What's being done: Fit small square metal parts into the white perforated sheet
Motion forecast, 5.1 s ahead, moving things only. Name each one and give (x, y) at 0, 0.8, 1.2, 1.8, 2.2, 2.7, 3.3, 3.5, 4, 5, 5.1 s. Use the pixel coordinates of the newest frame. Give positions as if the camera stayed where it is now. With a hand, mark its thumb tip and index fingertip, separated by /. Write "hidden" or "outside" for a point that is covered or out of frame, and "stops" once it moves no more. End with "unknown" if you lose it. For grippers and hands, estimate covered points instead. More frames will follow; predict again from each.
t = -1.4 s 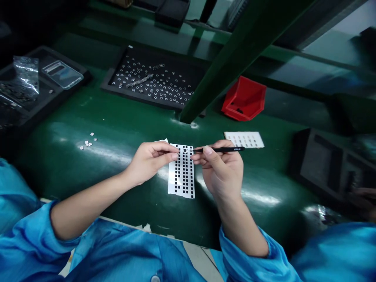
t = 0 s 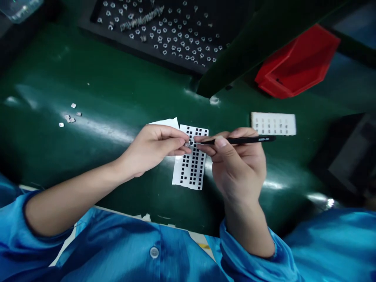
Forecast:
black tweezers: (236, 140) (231, 144) (230, 143) (227, 142) (229, 144) (234, 146) (239, 163) (243, 169) (240, 146) (228, 142) (228, 142)
right hand: (217, 137)/(231, 135) (210, 142)/(228, 139) (210, 140)/(228, 139) (210, 139)/(224, 137) (210, 140)/(226, 139) (211, 141)/(229, 141) (197, 155)/(225, 159) (200, 159)/(229, 162) (217, 142)/(237, 141) (214, 138)/(227, 136) (213, 139)/(226, 137)

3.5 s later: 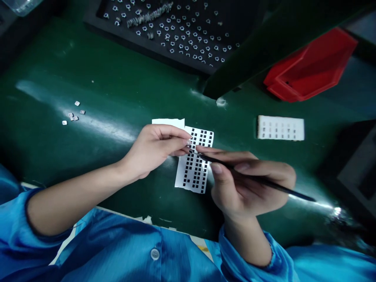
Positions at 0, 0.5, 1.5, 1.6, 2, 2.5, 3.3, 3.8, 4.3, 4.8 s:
black tweezers: (253, 176) (250, 151) (236, 146) (236, 146) (237, 147) (238, 150) (260, 138) (244, 134) (234, 131) (232, 130)
small square metal part: (191, 150) (195, 146) (194, 146) (194, 146) (193, 147) (193, 147) (180, 121) outside hidden hidden
left hand: (191, 140)/(193, 139) (196, 143)/(195, 139) (191, 141)/(196, 140) (191, 141)/(195, 140) (192, 140)/(195, 141) (192, 141)/(194, 139) (187, 114)/(159, 118) outside outside (219, 21)/(214, 12)
right hand: (205, 163)/(237, 168) (225, 146)/(246, 146) (222, 142)/(235, 140) (220, 142)/(234, 140) (221, 143)/(235, 141) (219, 143)/(236, 143) (247, 130)/(251, 133) (234, 123)/(229, 129) (222, 125)/(223, 128) (225, 122)/(222, 128)

